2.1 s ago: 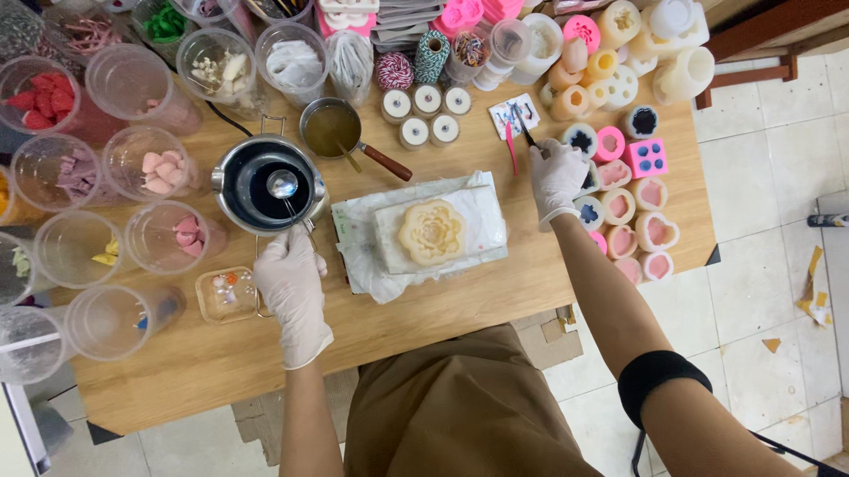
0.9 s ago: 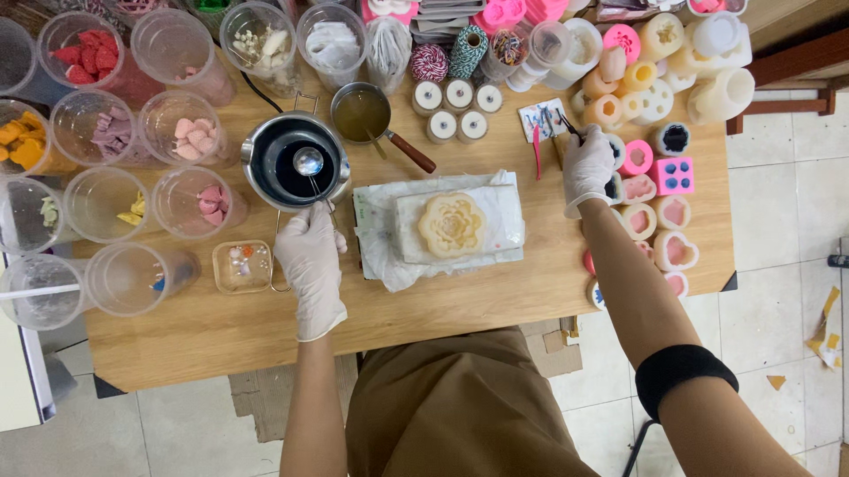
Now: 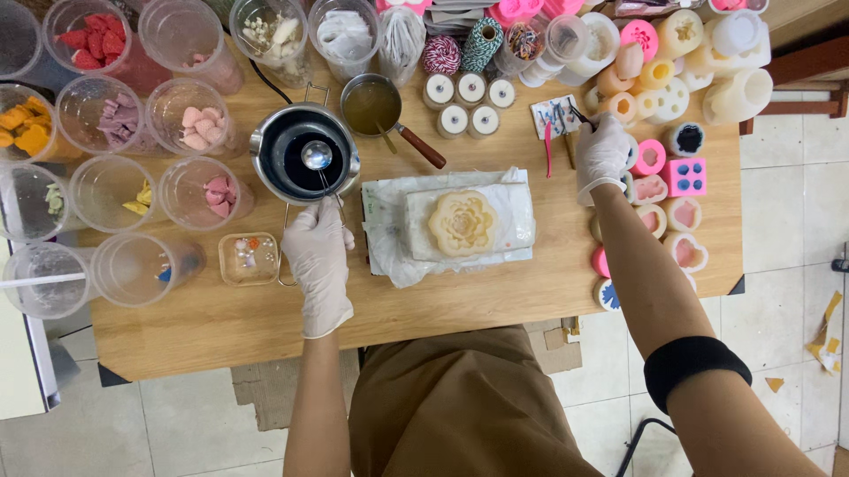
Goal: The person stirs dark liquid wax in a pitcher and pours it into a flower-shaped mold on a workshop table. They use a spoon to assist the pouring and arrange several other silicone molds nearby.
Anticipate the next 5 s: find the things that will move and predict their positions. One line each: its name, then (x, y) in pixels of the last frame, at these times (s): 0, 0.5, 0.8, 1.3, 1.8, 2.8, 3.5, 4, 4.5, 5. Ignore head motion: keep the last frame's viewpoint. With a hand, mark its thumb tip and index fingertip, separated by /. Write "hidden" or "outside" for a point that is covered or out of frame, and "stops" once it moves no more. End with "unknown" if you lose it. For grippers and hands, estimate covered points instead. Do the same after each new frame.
small metal ladle spoon: (318, 163) (319, 162) (318, 163) (319, 163) (322, 162) (309, 158) (282, 142) (299, 160) (297, 143) (275, 144)
thin black dye tool: (584, 119) (581, 122) (585, 123) (582, 122) (572, 124) (554, 156) (510, 199) stops
left hand: (330, 197)/(343, 202) (335, 198)/(345, 204) (336, 197)/(347, 202) (336, 197)/(348, 201) (338, 198)/(347, 196) (325, 196)/(327, 205) (276, 155)/(272, 168) (282, 197)/(241, 186) (302, 247)/(265, 211) (301, 240)/(263, 206)
right hand: (586, 124)/(593, 124) (587, 126)/(593, 131) (588, 129)/(596, 126) (587, 126)/(593, 131) (582, 132)/(587, 132) (564, 145)/(573, 141) (326, 176)/(294, 129) (287, 150)/(290, 138) (302, 146)/(292, 136) (303, 132)/(292, 126)

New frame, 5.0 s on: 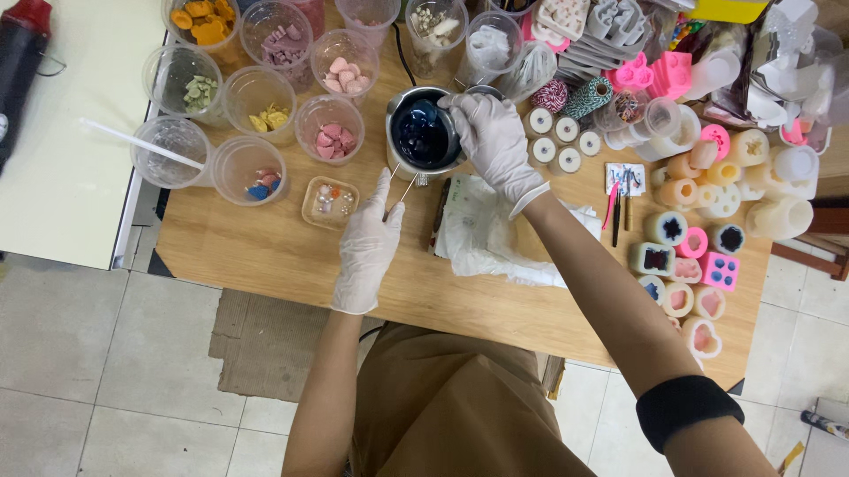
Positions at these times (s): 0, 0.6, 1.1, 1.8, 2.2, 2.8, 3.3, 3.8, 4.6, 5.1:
small metal ladle spoon: (430, 113) (432, 113) (432, 119) (417, 139) (420, 148) (415, 144) hidden hidden (433, 120) (443, 132)
right hand: (458, 110)/(450, 103) (453, 125)/(443, 111) (459, 111)/(450, 109) (445, 149)/(425, 138) (447, 156)/(421, 155) (445, 155)/(420, 149) (453, 169)/(431, 165) (453, 156)/(427, 147) (461, 139)/(446, 131) (455, 116)/(453, 117)

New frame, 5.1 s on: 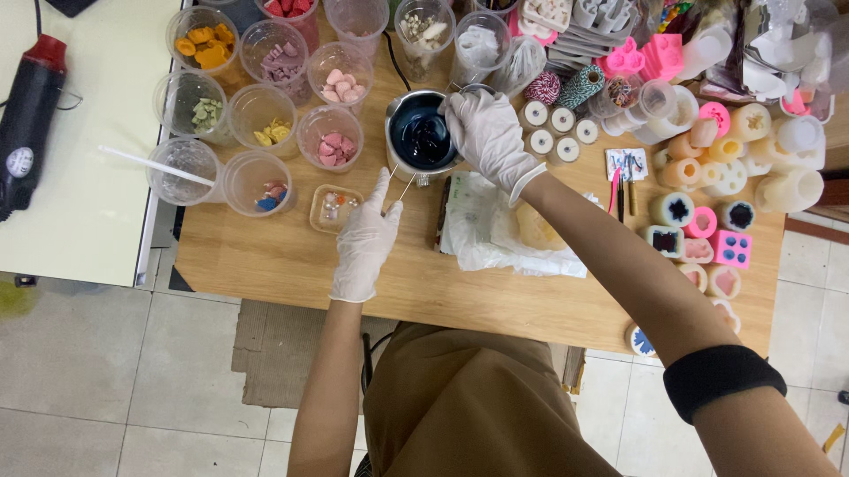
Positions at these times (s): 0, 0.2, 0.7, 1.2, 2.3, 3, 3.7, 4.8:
stainless steel wax pitcher with wire handle: (424, 133) (425, 132) (426, 125) (427, 126) (497, 167) (583, 233) (579, 229) (575, 219)
small metal ladle spoon: (436, 129) (424, 140) (421, 126) (439, 116) (514, 143) (600, 240) (592, 244) (592, 236)
left hand: (400, 207)/(381, 167) (406, 201)/(386, 175) (399, 176)/(425, 191) (399, 176)/(412, 205) (442, 219)/(440, 261) (520, 291)/(503, 309) (520, 287)/(500, 302) (520, 275)/(498, 294)
right hand: (447, 112)/(445, 113) (442, 126)/(436, 126) (444, 122)/(441, 115) (447, 111)/(447, 106) (556, 150)/(551, 144) (667, 227)/(653, 230) (652, 218)/(638, 224) (653, 215)/(641, 219)

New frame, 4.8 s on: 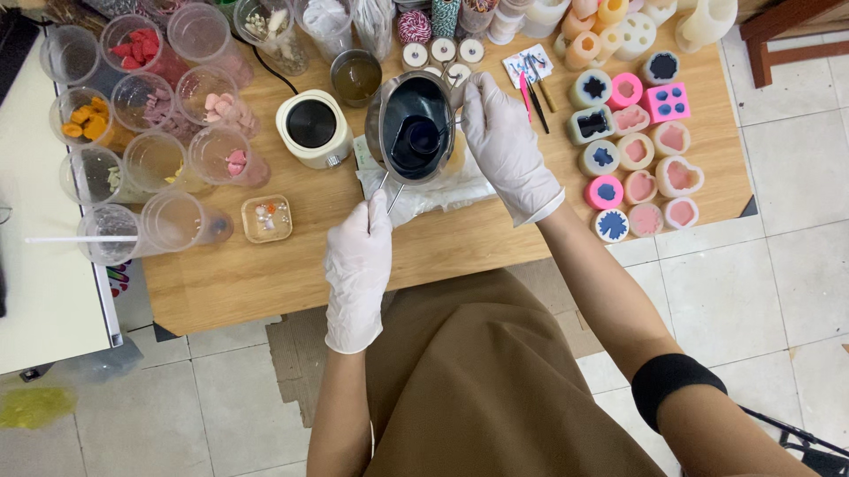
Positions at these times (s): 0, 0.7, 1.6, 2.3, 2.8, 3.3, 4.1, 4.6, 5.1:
stainless steel wax pitcher with wire handle: (411, 126) (410, 124) (376, 118) (374, 119) (380, 118) (397, 117) (397, 124) (372, 120) (370, 120)
small metal ladle spoon: (427, 134) (435, 134) (450, 136) (444, 129) (445, 116) (416, 116) (426, 129) (438, 137) (443, 137)
left hand: (381, 197)/(380, 224) (381, 194)/(383, 220) (351, 186)/(358, 210) (350, 187)/(357, 212) (352, 186)/(359, 215) (369, 187)/(369, 214) (368, 191)/(368, 219) (345, 188)/(349, 218) (344, 188)/(347, 216)
right hand: (465, 89)/(463, 99) (472, 85)/(470, 96) (479, 98)/(480, 104) (459, 131)/(459, 125) (489, 81)/(483, 89) (440, 103)/(441, 98) (464, 81)/(460, 91) (476, 91)/(472, 104) (464, 116)/(465, 117)

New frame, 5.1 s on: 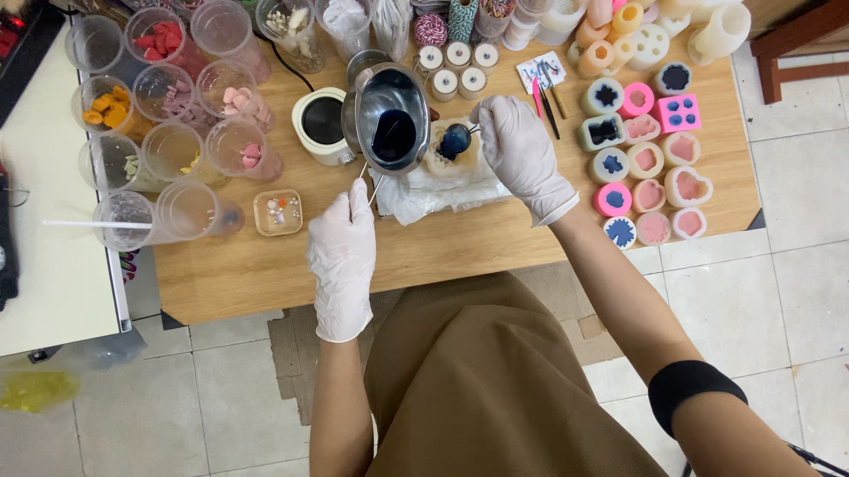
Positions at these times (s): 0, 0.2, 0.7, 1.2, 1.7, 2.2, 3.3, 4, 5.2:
stainless steel wax pitcher with wire handle: (387, 118) (387, 119) (394, 119) (417, 121) (423, 119) (406, 116) (388, 112) (409, 113) (404, 117)
small metal ladle spoon: (459, 136) (459, 132) (454, 115) (428, 123) (437, 131) (445, 129) (454, 131) (427, 109) (437, 126)
left hand: (360, 184)/(362, 212) (360, 185)/(362, 212) (365, 185)/(367, 212) (384, 189)/(383, 211) (390, 183)/(388, 210) (374, 178)/(371, 208) (360, 174)/(361, 205) (378, 179)/(375, 211) (374, 181)/(374, 208)
right hand: (480, 116)/(481, 117) (475, 132)/(477, 124) (496, 87)/(491, 93) (451, 101)/(453, 102) (471, 85)/(468, 90) (482, 83)/(479, 93) (468, 145)/(469, 142) (454, 99)/(454, 94) (476, 78)/(474, 88)

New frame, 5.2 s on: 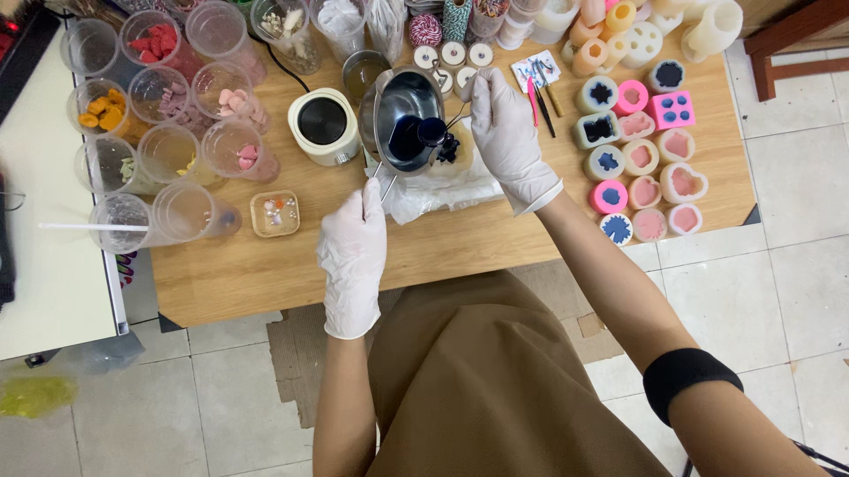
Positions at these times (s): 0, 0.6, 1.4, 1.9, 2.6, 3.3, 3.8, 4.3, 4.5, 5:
stainless steel wax pitcher with wire handle: (403, 121) (383, 117) (382, 117) (387, 118) (416, 117) (410, 119) (389, 113) (385, 109) (383, 109) (391, 109)
small metal ladle spoon: (436, 129) (455, 139) (450, 132) (453, 112) (426, 135) (438, 130) (454, 136) (457, 133) (452, 132) (455, 110)
left hand: (374, 184)/(374, 211) (356, 180)/(358, 210) (355, 181)/(359, 210) (358, 183)/(361, 212) (384, 184)/(381, 212) (380, 183)/(379, 211) (360, 174)/(358, 206) (358, 173)/(355, 208) (356, 172)/(355, 208) (362, 172)/(361, 206)
right hand: (474, 80)/(472, 91) (488, 97)/(486, 107) (463, 142)/(465, 136) (503, 72)/(494, 84) (454, 97)/(456, 101) (478, 83)/(474, 93) (494, 91)/(491, 98) (473, 120)/(475, 120) (466, 144)/(467, 139) (505, 66)/(499, 78)

